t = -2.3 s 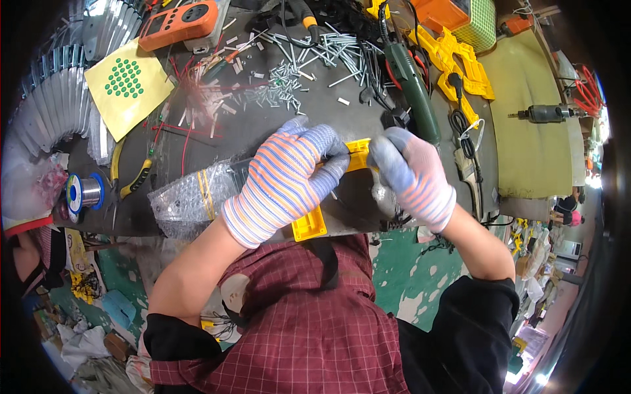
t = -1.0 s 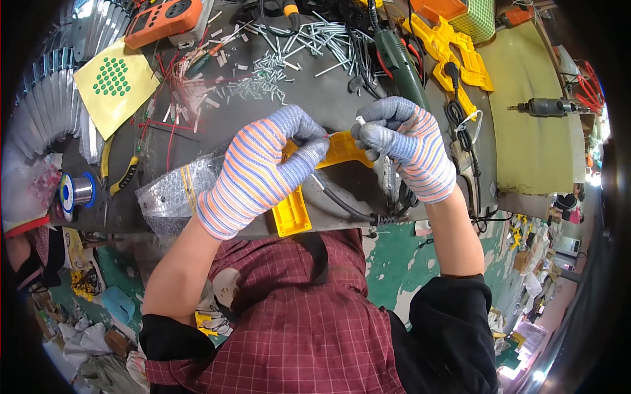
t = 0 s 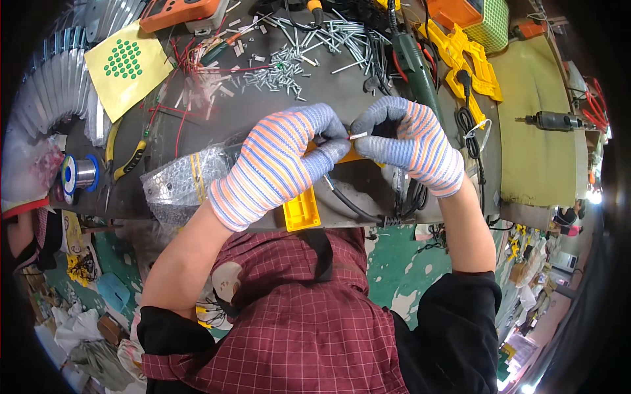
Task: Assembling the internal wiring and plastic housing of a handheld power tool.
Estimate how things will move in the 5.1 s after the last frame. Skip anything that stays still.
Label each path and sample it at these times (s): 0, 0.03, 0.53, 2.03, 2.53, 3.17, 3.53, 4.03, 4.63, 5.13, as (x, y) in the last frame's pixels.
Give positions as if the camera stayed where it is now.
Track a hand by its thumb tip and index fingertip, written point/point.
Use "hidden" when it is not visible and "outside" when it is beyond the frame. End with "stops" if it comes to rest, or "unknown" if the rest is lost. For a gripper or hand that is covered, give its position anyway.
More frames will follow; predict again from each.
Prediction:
black power cord: (375, 219) (375, 219) (373, 221) (375, 222) (374, 221) (426, 163) (425, 168) (373, 222) (375, 219) (400, 216)
small white insulating sleeve: (359, 136) (359, 135) (348, 145) hidden hidden hidden hidden hidden hidden hidden
left hand: (343, 152)/(334, 137) (344, 152)/(334, 136) (340, 163)/(321, 136) (341, 149)/(337, 137) (339, 152)/(337, 143) (337, 137)/(336, 128) (338, 138)/(336, 130) (340, 153)/(340, 139) (338, 163)/(342, 153) (336, 151)/(332, 138)
right hand: (358, 145)/(356, 132) (358, 145)/(356, 132) (351, 160)/(345, 138) (362, 143)/(365, 135) (378, 149)/(373, 116) (346, 172)/(355, 162) (337, 184)/(345, 169) (373, 149)/(363, 132) (362, 145)/(363, 158) (361, 151)/(360, 131)

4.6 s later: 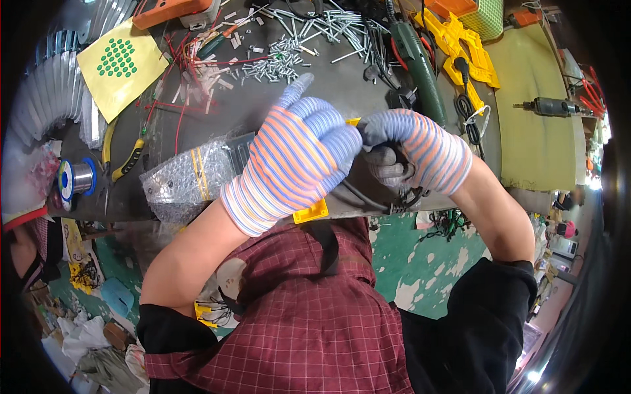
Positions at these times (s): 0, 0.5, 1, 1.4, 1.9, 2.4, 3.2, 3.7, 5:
black power cord: (383, 208) (409, 204) (386, 209) (394, 211) (390, 211) (362, 192) (391, 175) (383, 174) (399, 196)
left hand: (344, 152)/(348, 143) (341, 141)/(337, 128) (339, 140)/(335, 130) (348, 146)/(341, 132) (337, 139)/(336, 129) (341, 132)/(337, 122) (320, 154)/(315, 145) (288, 143)/(286, 109) (173, 224)/(167, 217)
right hand: (368, 134)/(368, 148) (366, 140)/(365, 120) (387, 133)/(381, 111) (368, 134)/(367, 124) (370, 140)/(366, 118) (366, 204)/(373, 185) (386, 188)/(389, 173) (383, 190)/(390, 160) (254, 315)/(241, 315)

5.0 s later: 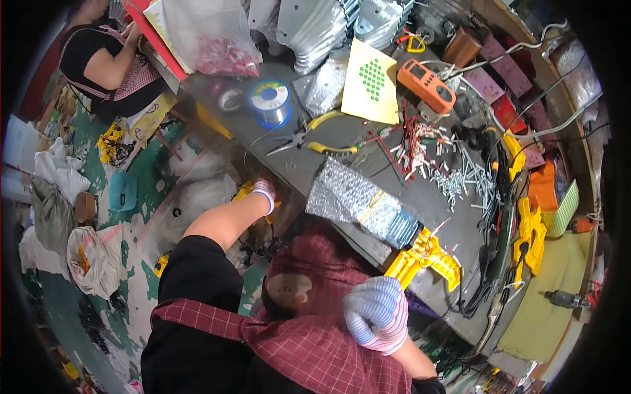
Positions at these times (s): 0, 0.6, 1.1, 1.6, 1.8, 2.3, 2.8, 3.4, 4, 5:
strand of solder wire: (248, 158) (336, 258) (396, 265) (415, 233) (421, 222) (433, 226) (435, 233) (434, 234) (451, 246) (450, 253)
black and orange soldering iron: (490, 148) (490, 148) (490, 148) (511, 165) (528, 218) (511, 253) (510, 254) (512, 254) (522, 273) (518, 267)
left hand: (259, 201)/(258, 192) (315, 252)/(318, 249) (385, 275)/(389, 266) (393, 224)/(393, 218) (399, 227)/(395, 221) (414, 239)/(415, 234) (418, 242)/(419, 236) (416, 242)/(418, 235) (432, 256)/(434, 251) (433, 250)/(438, 245)
right hand: (346, 313)/(346, 306) (350, 284)/(333, 282) (435, 277)/(437, 270) (507, 151)/(509, 143) (539, 221)/(542, 213) (528, 265)/(533, 253) (526, 265)/(532, 254) (529, 264)/(532, 253) (544, 281)/(542, 274) (538, 274)/(539, 266)

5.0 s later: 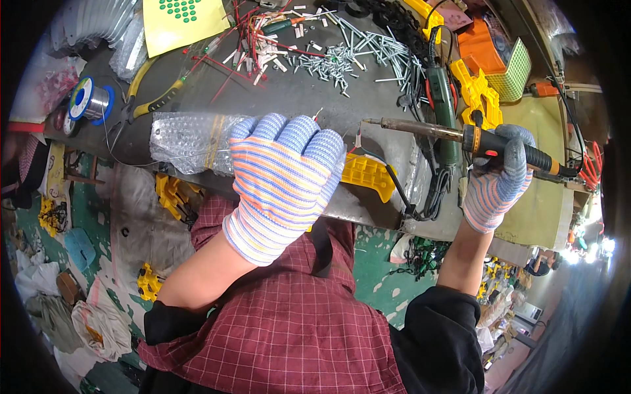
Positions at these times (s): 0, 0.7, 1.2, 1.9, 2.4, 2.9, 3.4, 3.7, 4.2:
strand of solder wire: (351, 151) (351, 151) (332, 192) (327, 184) (328, 184) (330, 185) (200, 204) (172, 196) (136, 184)
black and orange soldering iron: (475, 140) (475, 140) (461, 181) (442, 185) (442, 187) (444, 190) (459, 177) (479, 73) (402, 2)
left hand: (324, 157)/(324, 148) (326, 153)/(323, 147) (311, 218)/(308, 211) (309, 204)/(308, 198) (311, 203)/(310, 197) (314, 202)/(313, 195) (241, 244)/(234, 241) (252, 220)/(246, 205) (253, 241)/(252, 229)
right hand: (513, 144)/(508, 129) (518, 144)/(508, 130) (506, 192)/(501, 167) (486, 191)/(486, 168) (486, 193)/(486, 169) (489, 194)/(487, 171) (506, 190)/(499, 164) (514, 96)/(499, 81) outside

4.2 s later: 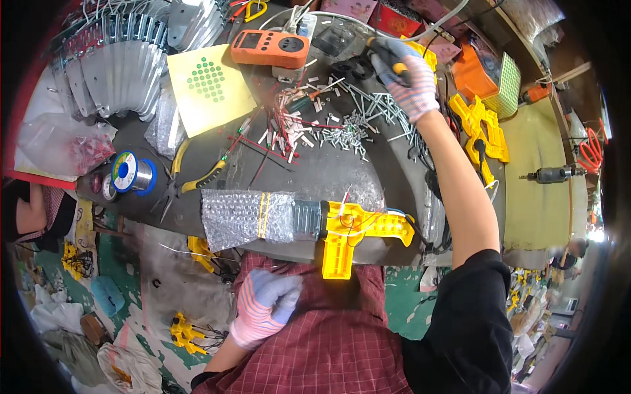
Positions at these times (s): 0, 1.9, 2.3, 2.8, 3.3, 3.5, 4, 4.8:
black power cord: (428, 246) (428, 246) (428, 246) (428, 246) (402, 261) (410, 224) (415, 202) (424, 170)
black and orange soldering iron: (394, 64) hidden hidden hidden hidden hidden (377, 68) (377, 68)
yellow sheet with green stickers: (209, 87) (209, 87) (209, 87) (209, 87) (209, 87) (209, 87) (209, 87) (195, 70)
left hand: (301, 291)/(299, 282) (344, 240)/(345, 233) (342, 240)/(345, 232) (348, 241)/(356, 226) (342, 246)/(345, 234) (344, 239)/(349, 228) (358, 233)/(364, 214) (151, 104)/(145, 101)
right hand: (380, 61)/(382, 44) (381, 238)/(380, 234) (379, 236)/(379, 229) (369, 234)/(372, 227) (406, 271)/(408, 255) (413, 234)/(413, 218) (409, 222)/(425, 193) (397, 221)/(397, 211)

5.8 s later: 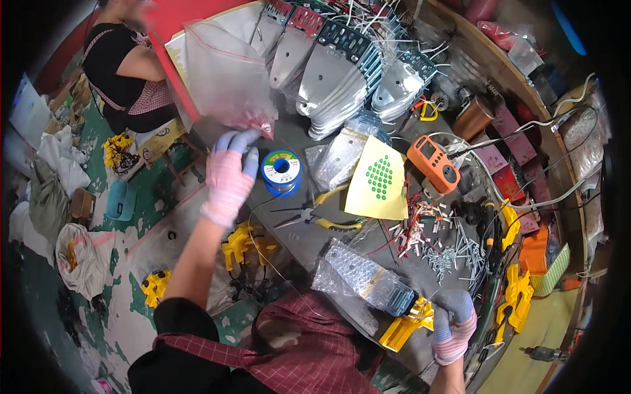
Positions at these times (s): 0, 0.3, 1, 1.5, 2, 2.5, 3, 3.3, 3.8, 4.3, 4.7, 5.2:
yellow tool housing with bubble-wrapped blade: (414, 311) (414, 311) (414, 311) (414, 311) (414, 311) (414, 311) (414, 311) (414, 311) (414, 311) (405, 305) (393, 304) (393, 303)
black power cord: hidden hidden hidden (482, 387) (482, 387) (482, 387) (482, 387) (482, 387) (482, 387) (453, 362) (455, 358) (464, 346)
black and white trigger switch with wire: hidden hidden hidden (251, 131) (235, 151) (406, 324) (415, 367) (413, 377) (409, 389) outside (416, 393) (417, 373)
left hand: (260, 156)/(257, 137) (252, 134)/(245, 117) (246, 133)/(239, 118) (253, 128)/(246, 116) (243, 158)/(245, 156) (387, 334)/(428, 305) (401, 377)/(424, 368) (385, 383)/(403, 382) (355, 349)/(369, 352) (372, 314)/(393, 276) (358, 305)/(381, 282) (357, 303)/(383, 281)
right hand: (439, 312)/(441, 304) (340, 208)/(333, 190) (271, 146)/(277, 146) (273, 143)/(274, 129) (450, 314)/(446, 299) (467, 339)/(471, 335) (461, 360)/(471, 328) (445, 362)/(449, 343) (397, 389)/(393, 380) (432, 377)/(432, 367) (450, 375)/(454, 361) (450, 354)/(455, 343)

